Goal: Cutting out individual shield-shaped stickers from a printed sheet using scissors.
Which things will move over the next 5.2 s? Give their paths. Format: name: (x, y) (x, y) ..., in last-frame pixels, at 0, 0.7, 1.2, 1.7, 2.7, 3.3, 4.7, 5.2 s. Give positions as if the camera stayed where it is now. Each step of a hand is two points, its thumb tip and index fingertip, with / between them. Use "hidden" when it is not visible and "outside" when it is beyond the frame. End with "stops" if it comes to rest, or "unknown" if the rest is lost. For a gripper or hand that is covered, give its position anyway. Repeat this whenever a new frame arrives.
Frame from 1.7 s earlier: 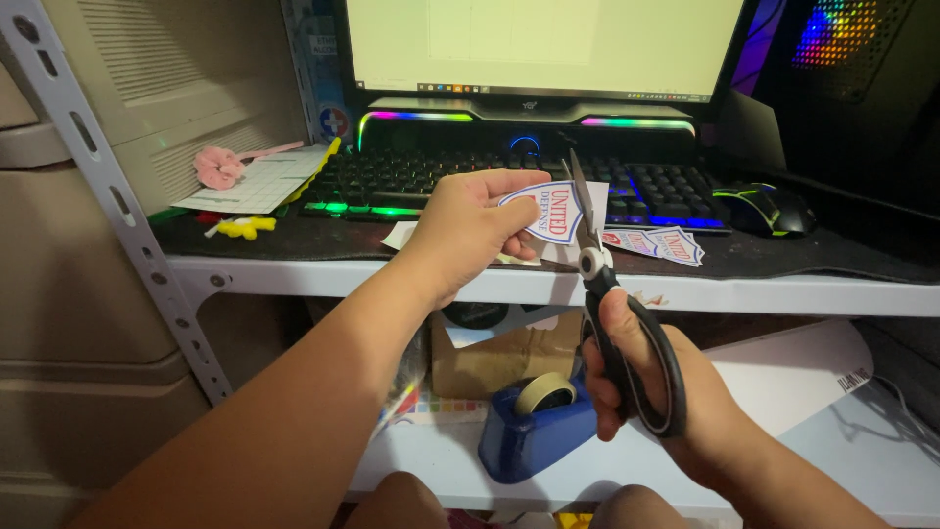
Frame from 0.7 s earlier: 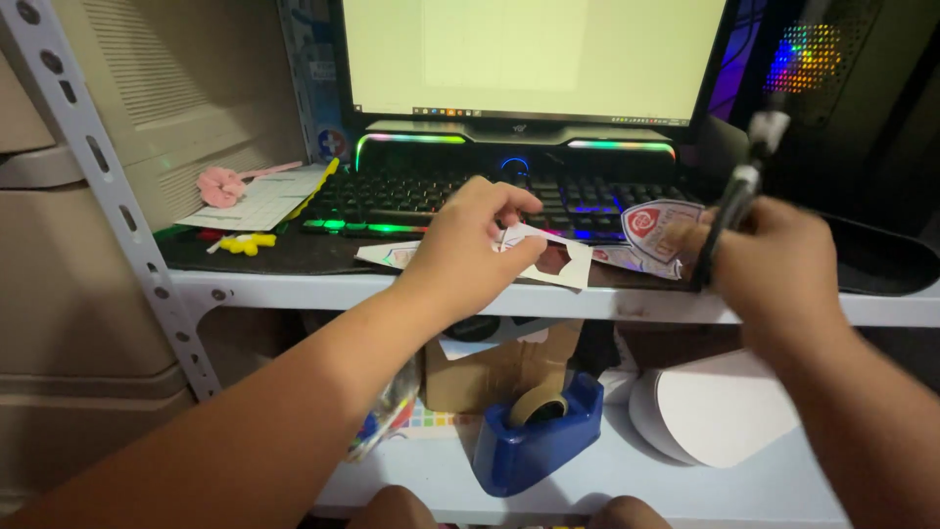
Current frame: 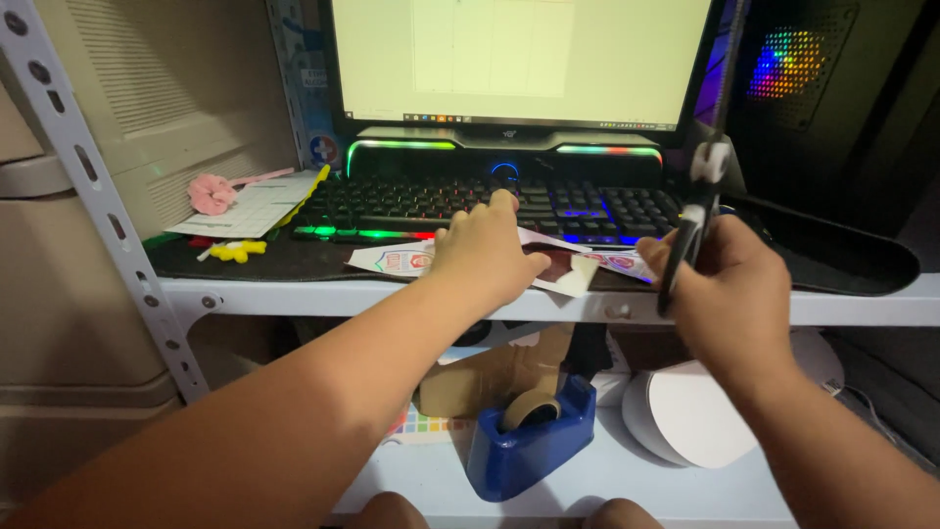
black-handled scissors: (702, 194) (661, 203) (651, 214) (630, 215) (592, 263) (558, 340) (554, 323) (549, 319)
white paper offcut: (561, 264) (373, 322) hidden hidden hidden hidden hidden hidden
paper piece with printed shield: (399, 262) (399, 262) (399, 262) (453, 261) (430, 192) (510, 206) (500, 216) (493, 215)
left hand: (546, 259)/(510, 213) (329, 249)/(344, 256) (325, 274)/(287, 259) (430, 285)/(385, 259) (427, 228)/(412, 245) (492, 235)/(503, 203) (520, 254)/(507, 213) (520, 253)/(502, 213)
right hand: (646, 245)/(662, 250) (597, 247)/(618, 247) (595, 253)/(616, 248) (584, 260)/(606, 255) (555, 300)/(554, 348) (555, 360)/(532, 422) (559, 325)/(542, 408) (553, 319)/(531, 392)

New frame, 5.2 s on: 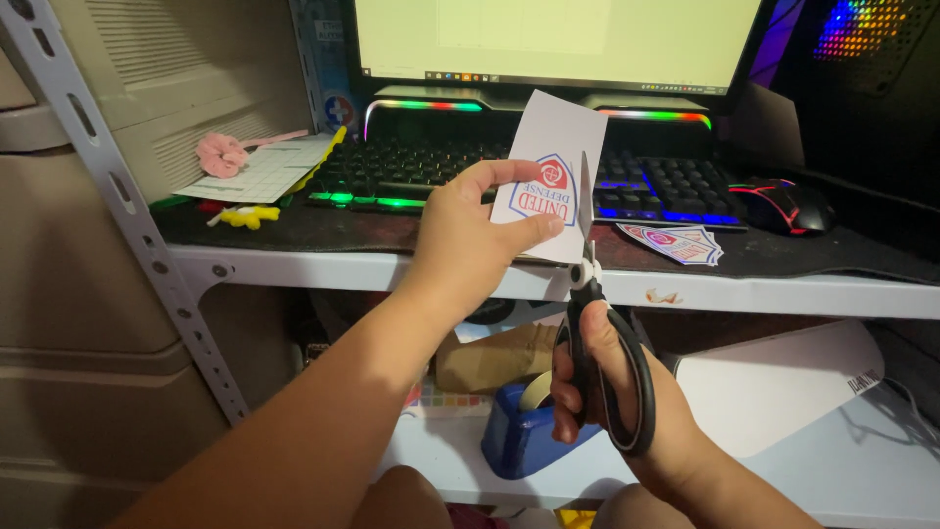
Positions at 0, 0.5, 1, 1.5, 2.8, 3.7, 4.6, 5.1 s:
black-handled scissors: (589, 301) (587, 298) (588, 298) (594, 299) (608, 290) (615, 292) (618, 297) (582, 318)
paper piece with printed shield: (549, 179) (548, 179) (548, 180) (550, 183) (572, 189) (579, 185) (582, 184) (548, 186)
left hand: (560, 227)/(540, 180) (559, 224)/(540, 181) (561, 224)/(539, 180) (560, 226)/(541, 183) (556, 233)/(554, 179) (550, 221)/(548, 174) (519, 195)/(529, 169) (519, 183)/(503, 156)
right hand: (595, 302)/(564, 380) (586, 298)/(561, 377) (581, 298)/(571, 385) (588, 306)/(582, 392) (612, 287)/(585, 372) (618, 294)/(597, 377) (614, 297)/(604, 388) (585, 327)/(560, 413)

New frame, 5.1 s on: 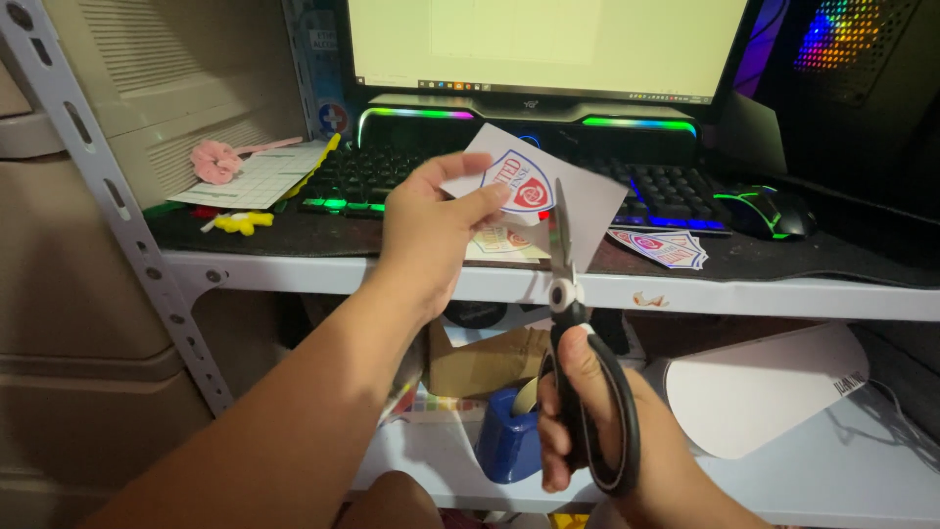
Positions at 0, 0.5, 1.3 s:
left hand: (507, 188)/(492, 162) (534, 208)/(517, 177) (527, 204)/(511, 168)
right hand: (572, 329)/(549, 415) (569, 300)/(545, 401) (573, 305)/(564, 403)

